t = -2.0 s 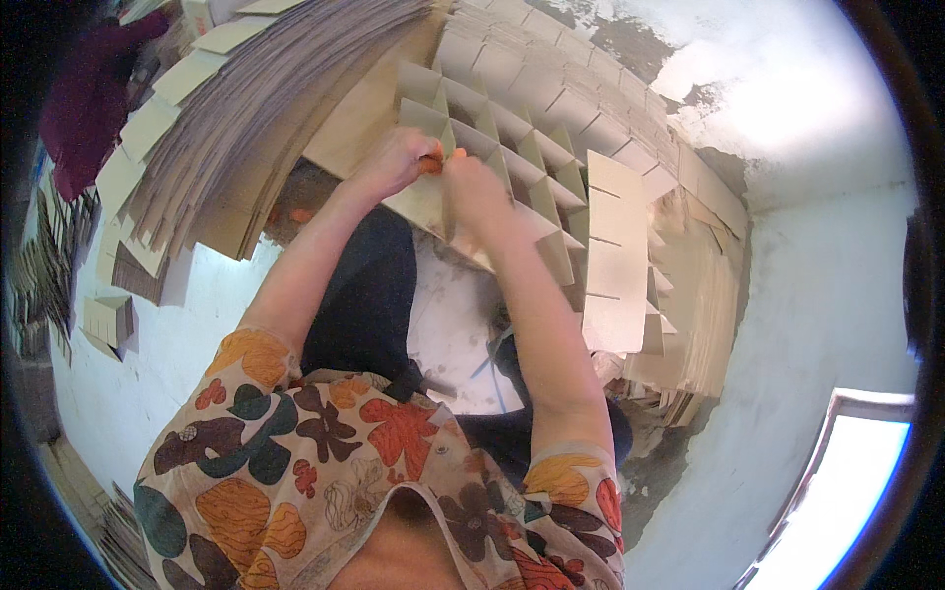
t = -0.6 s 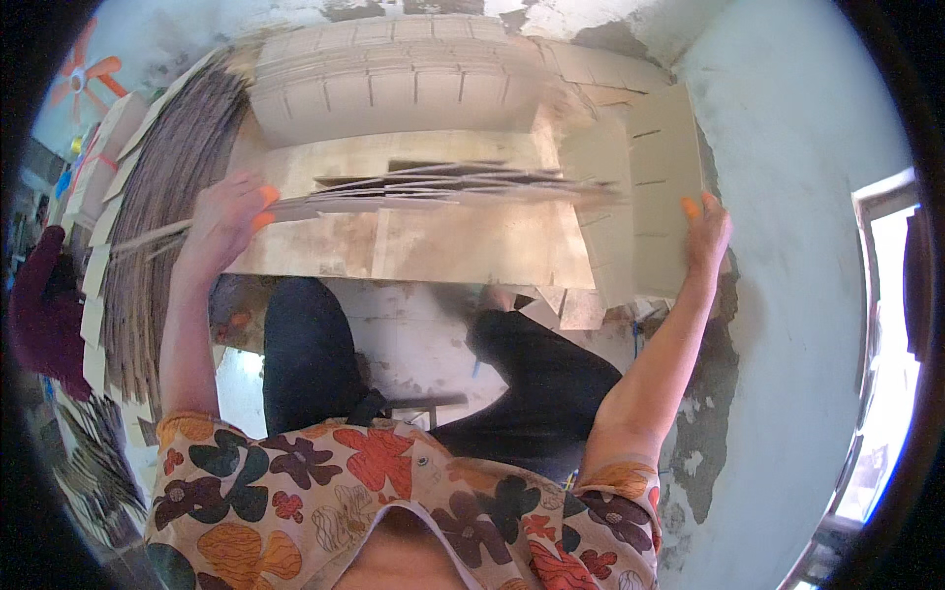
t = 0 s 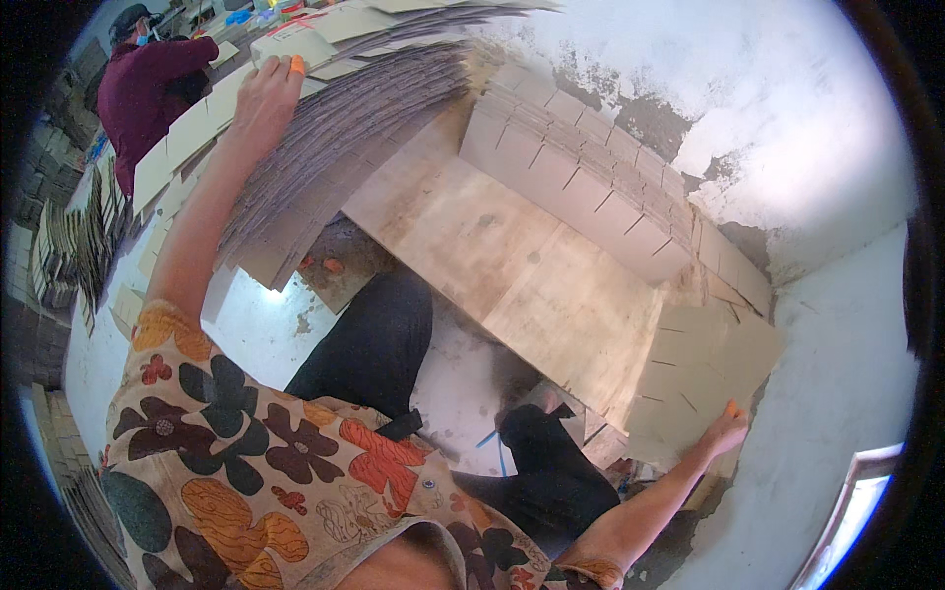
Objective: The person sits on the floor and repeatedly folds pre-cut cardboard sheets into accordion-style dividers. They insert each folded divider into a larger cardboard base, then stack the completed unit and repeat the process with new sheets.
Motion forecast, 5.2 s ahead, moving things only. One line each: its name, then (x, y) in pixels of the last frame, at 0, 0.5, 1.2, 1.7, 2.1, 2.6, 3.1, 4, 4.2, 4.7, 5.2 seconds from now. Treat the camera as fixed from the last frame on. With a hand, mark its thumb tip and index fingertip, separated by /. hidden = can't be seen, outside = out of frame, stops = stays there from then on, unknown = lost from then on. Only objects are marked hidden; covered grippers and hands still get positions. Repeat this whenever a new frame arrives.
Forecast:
cardboard divider grid: (354, 32) (400, 20) hidden hidden hidden hidden hidden hidden hidden hidden hidden
short slotted cardboard sheet: (716, 386) (726, 375) (729, 257) (724, 250) (712, 255) (704, 241) (691, 241) (713, 252) (715, 252) (701, 252) (698, 260)
long slotted cardboard strip: hidden hidden (571, 186) (558, 199) (567, 213) (558, 218) (566, 242) (603, 268) (603, 268) (588, 271) (584, 275)
long slotted cardboard strip: hidden hidden hidden hidden hidden hidden hidden (585, 176) (585, 176) (586, 196) (621, 231)
left hand: (286, 89)/(293, 67) (447, 128)/(436, 117) (647, 225)/(658, 212) (645, 250)/(648, 249) (654, 272)/(659, 270) (646, 266)/(652, 264) (654, 291)/(652, 285) (652, 220)/(664, 203) (652, 214)/(663, 205) (664, 246)/(669, 240) (671, 230)/(670, 208)
right hand: (733, 402)/(731, 416) (742, 383)/(744, 376) (732, 280)/(750, 279) (725, 272)/(743, 270) (699, 284)/(731, 266) (681, 307)/(719, 275) (666, 302)/(697, 279) (673, 328)/(713, 295) (673, 326)/(715, 294) (671, 328)/(700, 293) (669, 334)/(701, 297)

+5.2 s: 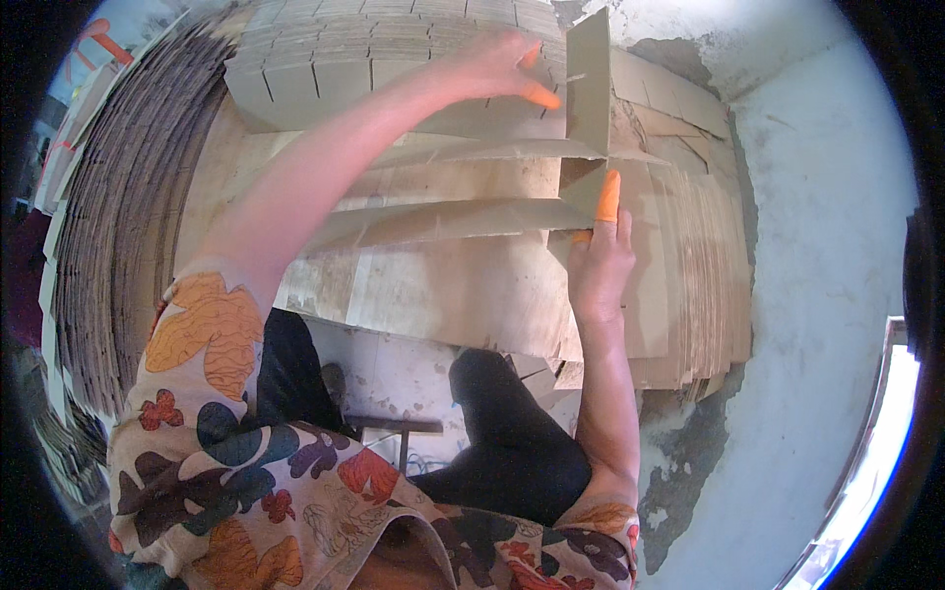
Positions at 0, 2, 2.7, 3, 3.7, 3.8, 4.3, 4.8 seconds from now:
short slotted cardboard sheet: (588, 130) (558, 279) stops
long slotted cardboard strip: (428, 221) (404, 275) (388, 290) (386, 289) (363, 315) stops
long slotted cardboard strip: (436, 150) (342, 282) (342, 282) (342, 282) (343, 258) (343, 262) (343, 247) (346, 240)
long slotted cardboard strip: (376, 81) (420, 164) (330, 175) stops
short slotted cardboard sheet: hidden (637, 260) (727, 227) (577, 224) (532, 237) (530, 235) (521, 242) (511, 243)
left hand: (538, 100)/(527, 73) (434, 169)/(425, 128) (392, 275)/(388, 235) (404, 288)/(399, 272) (410, 221)/(410, 205) stops
right hand: (589, 235)/(614, 175) (633, 294)/(674, 259) (734, 318)/(772, 296) (638, 324)/(668, 276) (586, 326)/(608, 273) (585, 323)/(606, 269) (583, 326)/(592, 277) (559, 307)/(561, 262)

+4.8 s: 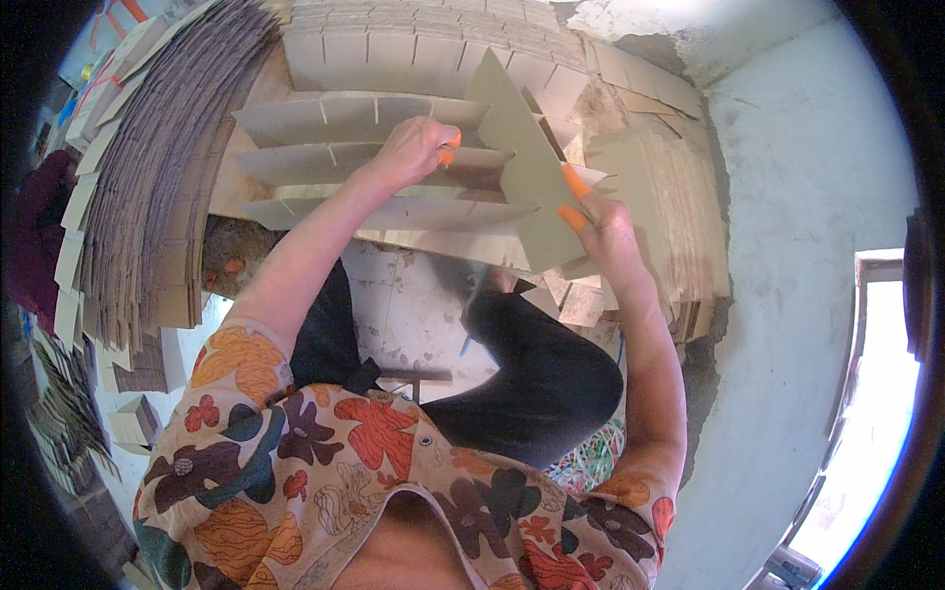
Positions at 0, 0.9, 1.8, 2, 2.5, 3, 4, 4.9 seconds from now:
long slotted cardboard strip: (406, 215) (406, 215) (428, 217) (426, 218) (419, 219) (398, 217) (383, 215) (385, 213)
long slotted cardboard strip: (399, 162) (333, 179) stops
short slotted cardboard sheet: (529, 165) (516, 191) (516, 191) (516, 191) (516, 191) hidden hidden hidden
short slotted cardboard sheet: hidden hidden (636, 217) (639, 213) (663, 175) (602, 178) (491, 137) (464, 156)
left hand: (448, 158)/(448, 145) (432, 172)/(431, 143) (401, 204)/(400, 184) (401, 203)/(399, 184) (415, 215)/(409, 194) (429, 224)/(420, 196) (437, 211)/(433, 196) (442, 201)/(439, 195)
right hand: (566, 213)/(566, 177) (634, 235)/(656, 219) (641, 257)/(666, 249) (657, 250)/(676, 249) (712, 224)/(697, 214) (642, 212)/(641, 206) (544, 175)/(554, 141) (505, 185)/(508, 185)

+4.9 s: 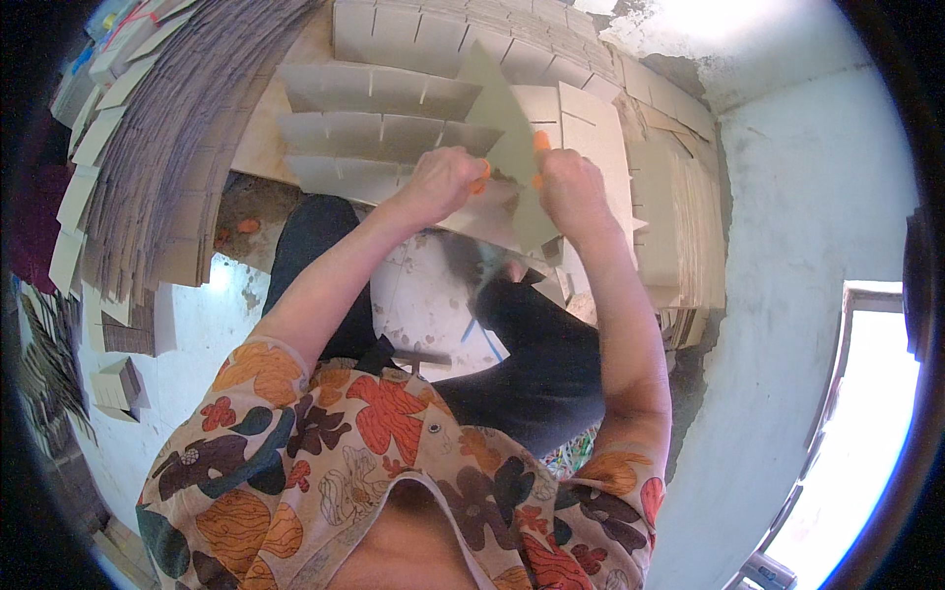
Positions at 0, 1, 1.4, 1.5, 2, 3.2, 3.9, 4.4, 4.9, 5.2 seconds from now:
long slotted cardboard strip: (421, 189) (421, 193) (420, 193) (419, 193) (419, 187) (426, 194) (427, 197) (417, 196) (384, 183) (385, 184)
short slotted cardboard sheet: (509, 145) (505, 170) stops
short slotted cardboard sheet: (594, 155) (617, 148) (488, 115) (486, 115) (473, 120) (446, 146) (452, 163) stops
short slotted cardboard sheet: hidden hidden hidden hidden hidden (577, 179) (584, 184) (647, 136) (426, 106) (410, 114)
left hand: (478, 185)/(476, 179) (424, 189)/(418, 169) (420, 184)/(416, 177) (422, 185)/(419, 174) (421, 183)/(419, 175) (424, 181)/(423, 173) (417, 193)/(412, 173) (385, 185)/(381, 157) (373, 178)/(370, 170) (374, 172)/(370, 172)
right hand: (542, 178)/(544, 178) (674, 162)/(680, 141) (521, 118)/(530, 84) (517, 115)/(525, 85) (500, 114)/(505, 101) (470, 175)/(472, 167) (614, 194)/(617, 196) (679, 162)/(681, 156) (457, 92)/(465, 79) (433, 95)/(432, 86)

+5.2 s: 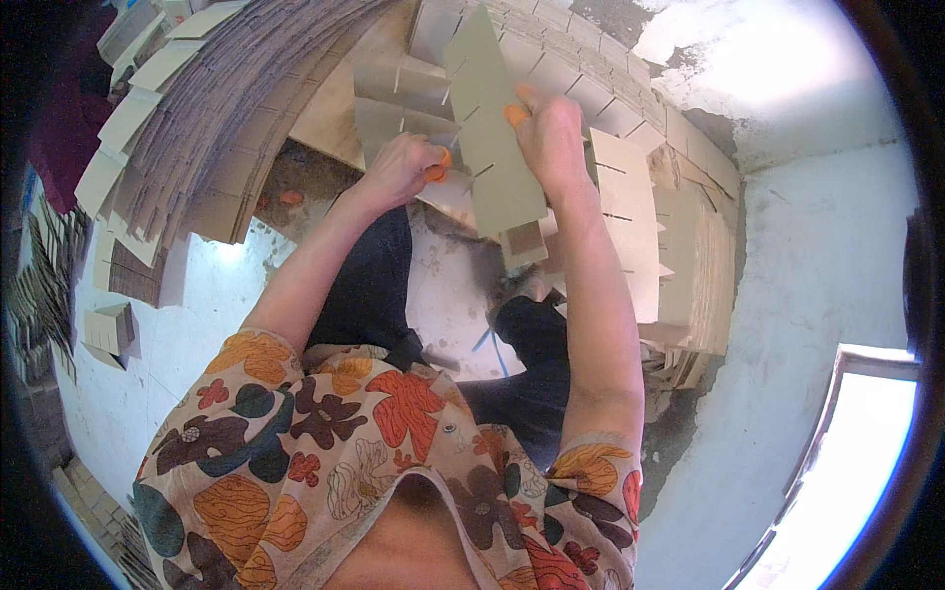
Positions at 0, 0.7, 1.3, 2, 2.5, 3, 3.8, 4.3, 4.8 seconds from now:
long slotted cardboard strip: (450, 184) (464, 188) (485, 200) (435, 180) hidden hidden hidden hidden hidden
short slotted cardboard sheet: (492, 125) (464, 154) (464, 154) hidden hidden hidden hidden hidden hidden
short slotted cardboard sheet: hidden (635, 226) (636, 231) (533, 131) (435, 106) (424, 124) (409, 136) hidden hidden
short slotted cardboard sheet: hidden hidden hidden hidden (629, 226) (629, 226) (629, 226) (629, 226) (609, 208)
cardboard divider grid: hidden hidden hidden hidden (497, 156) (493, 153) (485, 161) (484, 142) (493, 165)
left hand: (439, 170)/(435, 169) (442, 173)/(442, 165) (437, 170)/(440, 159) (391, 162)/(389, 141) (394, 159)/(393, 151) (402, 158)/(400, 149) (401, 164)/(405, 145) (438, 142)/(479, 87) (451, 135)/(462, 119)
right hand: (516, 113)/(516, 104) (569, 154)/(592, 140) (659, 239)/(659, 243) (562, 119)/(588, 90) (453, 84)/(460, 71) (425, 102)/(429, 89) (443, 144)/(467, 135) (487, 153)/(512, 127) (640, 245)/(666, 222)

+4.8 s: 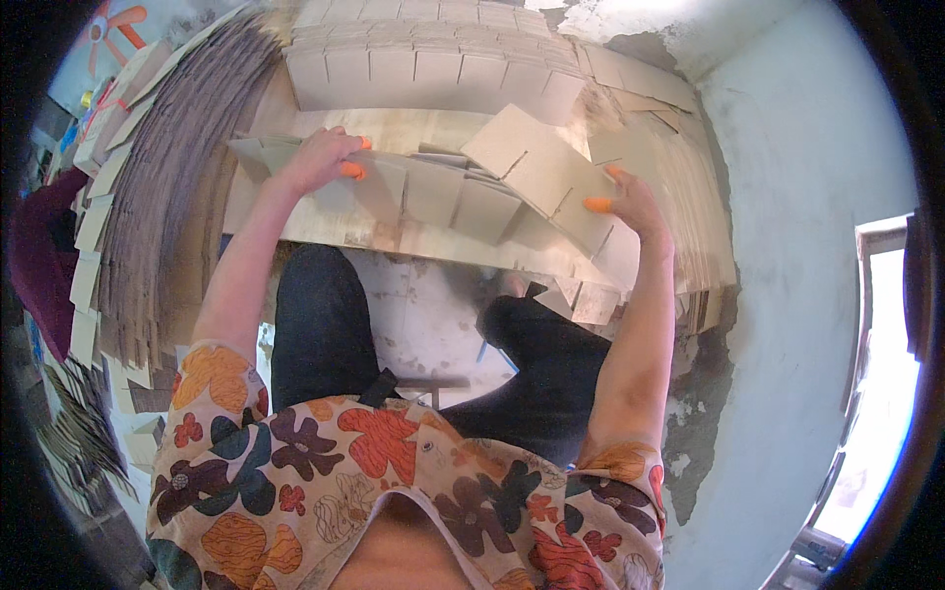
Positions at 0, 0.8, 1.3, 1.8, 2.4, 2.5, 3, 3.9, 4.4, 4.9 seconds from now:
short slotted cardboard sheet: (543, 177) (639, 197) (676, 194) (596, 135) (444, 138) (450, 131) (847, 343) hidden hidden hidden
cardboard divider grid: (406, 184) outside (126, 79) (155, 64) (155, 64) (155, 64) hidden hidden hidden hidden
short slotted cardboard sheet: hidden hidden hidden hidden (636, 210) (636, 210) (636, 210) (635, 155) (624, 106) (612, 89)
left hand: (357, 173)/(362, 152) (180, 81)/(168, 57) (90, 163)/(86, 146) (149, 151)/(131, 148) (397, 132)/(396, 127) (400, 119)/(398, 115) (362, 120)/(388, 111) (467, 93)/(459, 75) (518, 83)/(520, 61) (517, 83)/(520, 77)
right hand: (591, 203)/(614, 167) (674, 207)/(693, 205) (687, 198)/(697, 206) (656, 152)/(652, 134) (494, 209)/(509, 150) (495, 206)/(519, 144) (792, 391)/(801, 390) (679, 219)/(684, 198) (637, 148)/(658, 131) (620, 134)/(650, 105)

